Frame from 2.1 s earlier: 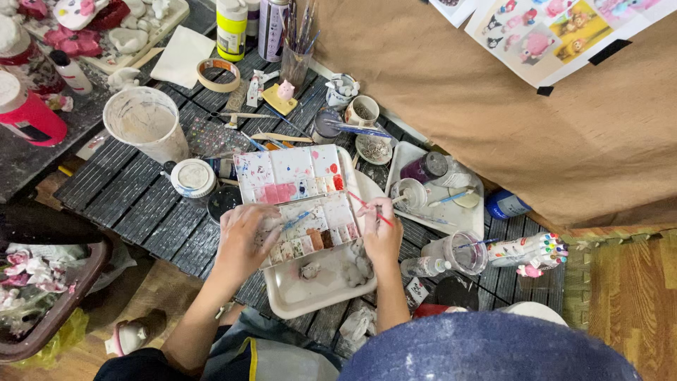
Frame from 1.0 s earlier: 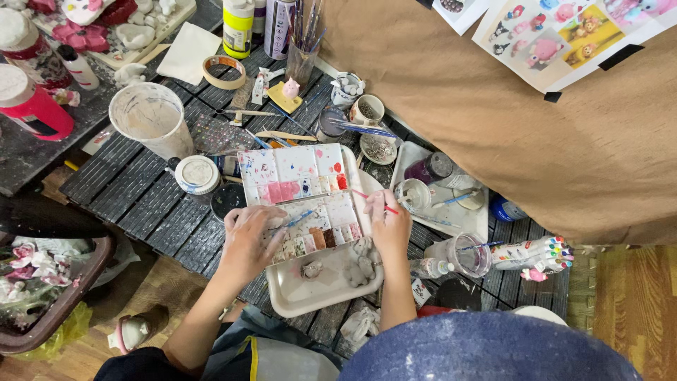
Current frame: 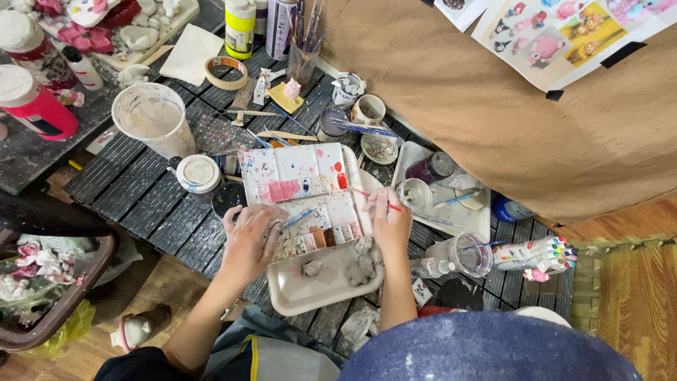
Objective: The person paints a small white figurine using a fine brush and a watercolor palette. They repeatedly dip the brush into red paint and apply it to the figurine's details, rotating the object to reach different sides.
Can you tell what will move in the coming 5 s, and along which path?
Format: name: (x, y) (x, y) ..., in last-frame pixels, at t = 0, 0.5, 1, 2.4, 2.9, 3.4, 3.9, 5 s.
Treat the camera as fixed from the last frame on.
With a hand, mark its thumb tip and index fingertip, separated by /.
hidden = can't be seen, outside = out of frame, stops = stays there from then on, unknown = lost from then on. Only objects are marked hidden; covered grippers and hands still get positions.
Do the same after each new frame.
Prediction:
red fine paintbrush: (379, 200) (381, 199) (379, 202) (402, 268) (391, 282) (389, 272) (397, 267) (394, 270)
small white figurine: (312, 268) (312, 268) (312, 268) (312, 268) (328, 279) (329, 266) (341, 269) (341, 246)
left hand: (277, 229)/(284, 217) (279, 232)/(284, 217) (277, 228)/(283, 214) (289, 258)/(290, 241) (315, 267)/(328, 246) (314, 264)/(334, 240) (324, 275)/(334, 247) (331, 268)/(330, 241)
right hand: (383, 190)/(371, 199) (385, 187)/(374, 197) (382, 198)/(376, 202) (401, 260)/(401, 252) (381, 271)/(383, 269) (381, 267)/(381, 264) (384, 260)/(385, 254) (374, 260)/(373, 258)

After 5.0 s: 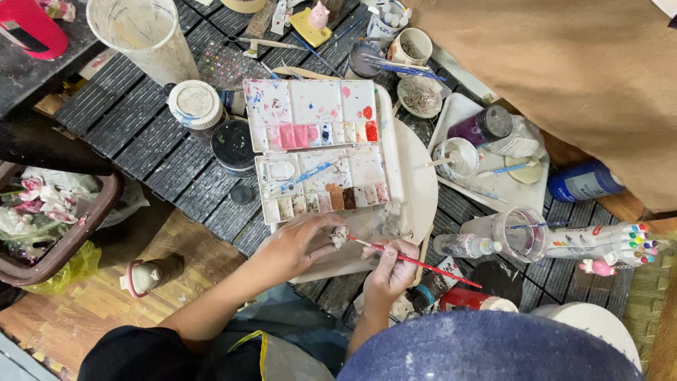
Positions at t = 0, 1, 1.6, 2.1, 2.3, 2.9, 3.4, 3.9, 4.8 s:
red fine paintbrush: (415, 261) (416, 261) (415, 265) (410, 273) stops
right hand: (391, 247)/(389, 244) (395, 248)/(393, 244) (396, 252)/(393, 246) (387, 256)/(382, 250) stops

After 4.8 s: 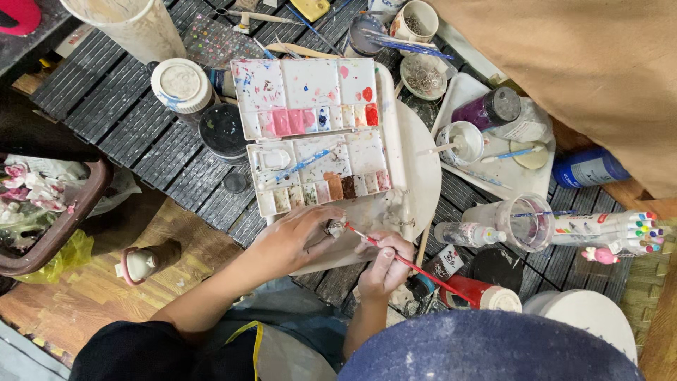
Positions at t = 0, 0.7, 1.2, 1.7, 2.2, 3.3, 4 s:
red fine paintbrush: (409, 265) (409, 265) (426, 238) (416, 235) (416, 240) (440, 178) (406, 142)
left hand: (333, 245)/(335, 214) (331, 245)/(335, 215) (326, 231)/(333, 197) (334, 229)/(346, 207) stops
right hand: (388, 250)/(383, 240) (388, 250)/(383, 242) (416, 230)/(410, 227) (402, 223)/(398, 223) (404, 231)/(396, 222) (424, 167)/(422, 157) (384, 135)/(387, 132)

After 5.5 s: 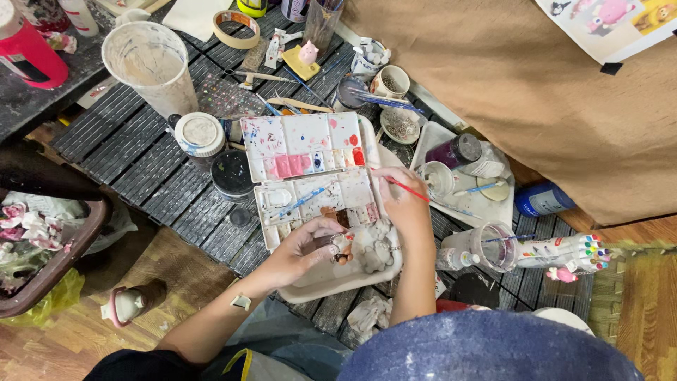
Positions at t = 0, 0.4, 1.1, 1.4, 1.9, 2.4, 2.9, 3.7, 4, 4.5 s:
red fine paintbrush: (401, 185) (428, 186) (385, 187) (377, 199) (409, 191) (424, 205) (405, 260) stops
right hand: (383, 180)/(377, 171) (410, 178)/(409, 177) (373, 181)/(377, 175) (366, 190)/(367, 184) (393, 175)/(397, 175) (420, 193)/(411, 188) (391, 247)/(392, 244) (394, 252)/(389, 246) (395, 253)/(391, 247) (390, 253)/(384, 247)

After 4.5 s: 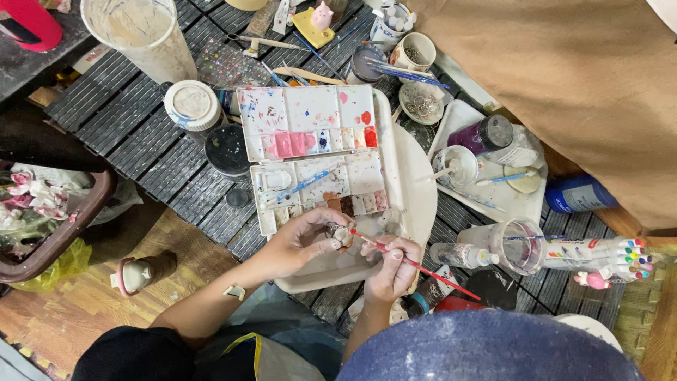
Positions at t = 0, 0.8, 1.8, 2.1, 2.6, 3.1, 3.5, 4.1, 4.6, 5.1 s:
red fine paintbrush: (416, 265) (416, 306) (360, 204) (330, 159) (329, 149) stops
small white figurine: (342, 236) (328, 237) (327, 247) stops
small clear spray bottle: (462, 254) (462, 254) (455, 256) (454, 257) (440, 245) (391, 164) (379, 145) stops
left hand: (336, 244)/(345, 224) (322, 254)/(327, 224) (326, 252)/(337, 231) (309, 181)/(305, 166) (311, 160)/(307, 149) (314, 154)/(309, 148) stops
right hand: (398, 251)/(392, 244) (419, 276)/(420, 260) (431, 251)/(465, 243) (452, 254)/(489, 251) (424, 246)/(453, 238) (395, 203)/(395, 142) (394, 165)/(375, 130) (390, 165)/(377, 129) (385, 167)/(376, 130) (381, 172)/(380, 132)

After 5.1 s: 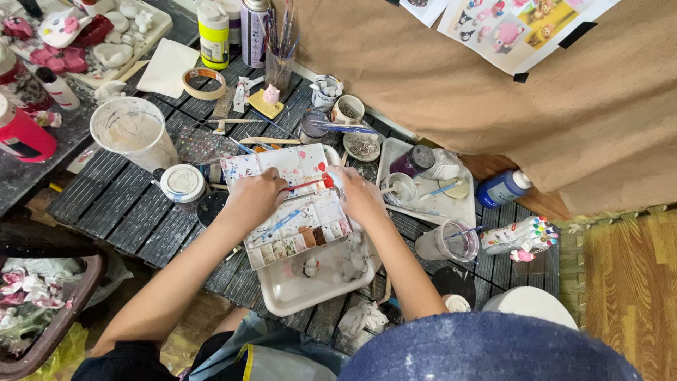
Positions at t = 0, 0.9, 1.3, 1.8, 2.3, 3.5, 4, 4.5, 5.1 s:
red fine paintbrush: (299, 185) (301, 186) (302, 185) (301, 185) (302, 185) (300, 186) (300, 180) (304, 179) (351, 182)
small clear spray bottle: (336, 181) (338, 183) (338, 181) (336, 181) (338, 180) (418, 222) (416, 229) stops
left hand: (287, 194)/(280, 190) (288, 195)/(280, 191) (287, 195)/(282, 190) (287, 194)/(280, 190) (285, 195)/(279, 191) (286, 196)/(281, 190) (280, 184)/(281, 185) (287, 187)/(289, 185) (311, 194)/(314, 162)
right hand: (346, 200)/(338, 168) (340, 201)/(331, 171) (342, 201)/(331, 167) (339, 198)/(330, 167) (339, 198)/(330, 169) (401, 221)/(418, 213) (408, 222)/(437, 212) (396, 218)/(414, 208) (344, 182)/(341, 189)

